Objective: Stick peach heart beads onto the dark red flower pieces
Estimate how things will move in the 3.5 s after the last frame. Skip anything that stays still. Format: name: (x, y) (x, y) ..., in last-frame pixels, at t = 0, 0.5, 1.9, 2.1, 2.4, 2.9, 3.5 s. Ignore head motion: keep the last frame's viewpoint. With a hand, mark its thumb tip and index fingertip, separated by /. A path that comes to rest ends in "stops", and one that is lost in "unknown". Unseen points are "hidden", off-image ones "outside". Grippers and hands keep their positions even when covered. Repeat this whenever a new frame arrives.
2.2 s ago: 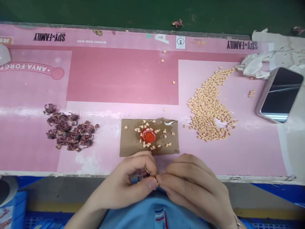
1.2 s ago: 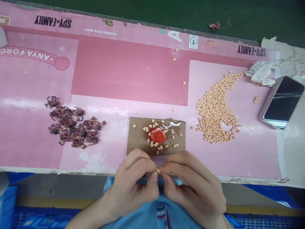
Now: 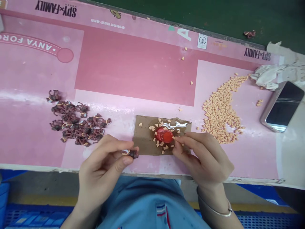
dark red flower piece: (132, 153) (153, 177) hidden outside outside stops
peach heart bead: (173, 137) (162, 173) hidden hidden hidden hidden hidden
peach heart bead: hidden hidden hidden hidden (214, 144) (188, 147) (174, 138)
left hand: (131, 154)/(131, 145) (150, 172)/(148, 167) unknown
right hand: (178, 137)/(174, 143) (163, 161)/(164, 176) (218, 147)/(221, 148) (218, 146)/(218, 145) (218, 145)/(217, 147) (191, 143)/(192, 151) (177, 136)/(176, 142)

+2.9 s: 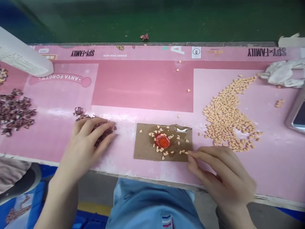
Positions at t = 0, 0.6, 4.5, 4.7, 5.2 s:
dark red flower piece: hidden hidden (105, 140) (106, 142) (118, 148)
peach heart bead: (186, 153) (172, 144) hidden hidden hidden
peach heart bead: hidden hidden (202, 155) (196, 154) (178, 150)
left hand: (110, 132)/(114, 125) (112, 143)/(124, 130) (106, 142)/(105, 132) (108, 144)/(106, 136) (118, 149)/(118, 144)
right hand: (190, 150)/(190, 158) (175, 142)/(172, 148) (207, 156)/(203, 154) (205, 155)/(204, 156) (186, 149)/(181, 153)

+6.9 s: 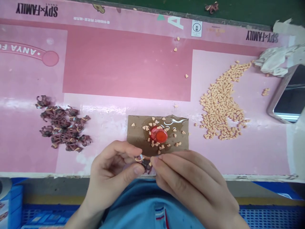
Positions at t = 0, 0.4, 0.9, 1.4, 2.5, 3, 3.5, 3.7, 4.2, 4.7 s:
dark red flower piece: (144, 163) (154, 163) (120, 43) outside outside stops
dark red flower piece: hidden hidden hidden hidden (83, 142) (83, 142) (84, 145) (89, 145) (111, 150) (134, 175)
peach heart bead: hidden hidden hidden hidden (158, 177) (171, 144) (167, 137) (169, 137) (170, 150) (149, 175)
right hand: (153, 165)/(141, 164) (192, 149)/(181, 144) (196, 135)/(195, 138) (199, 138)/(197, 138) (164, 169)/(163, 181) (175, 142)/(170, 152) (172, 135)/(169, 143) (172, 135)/(169, 142) (173, 145)/(172, 156) (154, 161)/(152, 176)

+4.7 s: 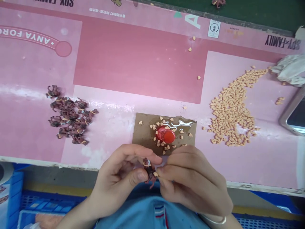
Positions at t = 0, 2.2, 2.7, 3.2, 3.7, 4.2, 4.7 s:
peach heart bead: hidden (218, 140) (209, 149) (197, 162) (179, 181) (178, 138) (176, 138)
left hand: (150, 169)/(154, 154) (80, 104)/(93, 102) unknown
right hand: (161, 160)/(159, 175) (223, 143)/(217, 140) (209, 142)/(206, 143) unknown

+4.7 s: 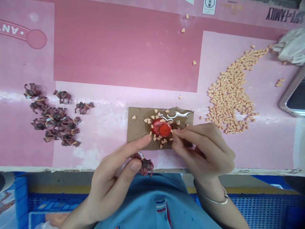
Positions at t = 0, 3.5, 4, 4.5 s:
peach heart bead: (172, 131) hidden hidden (202, 39)

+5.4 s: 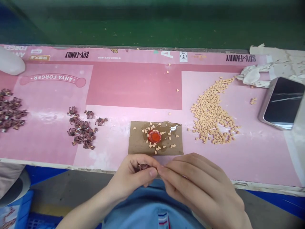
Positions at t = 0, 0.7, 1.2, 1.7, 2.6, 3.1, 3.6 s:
dark red flower piece: (142, 167) (129, 164) hidden hidden hidden hidden (101, 162)
peach heart bead: hidden hidden (131, 159) (131, 163) (133, 173) (132, 173) (163, 139)
left hand: (161, 171)/(161, 178) (138, 162)/(145, 152) (99, 153)/(104, 141) unknown
right hand: (166, 173)/(157, 171) (171, 148)/(165, 155) (147, 165)/(142, 165) (129, 164)/(131, 165) (135, 166)/(132, 175) (135, 163)/(133, 172) (165, 136)/(160, 143)

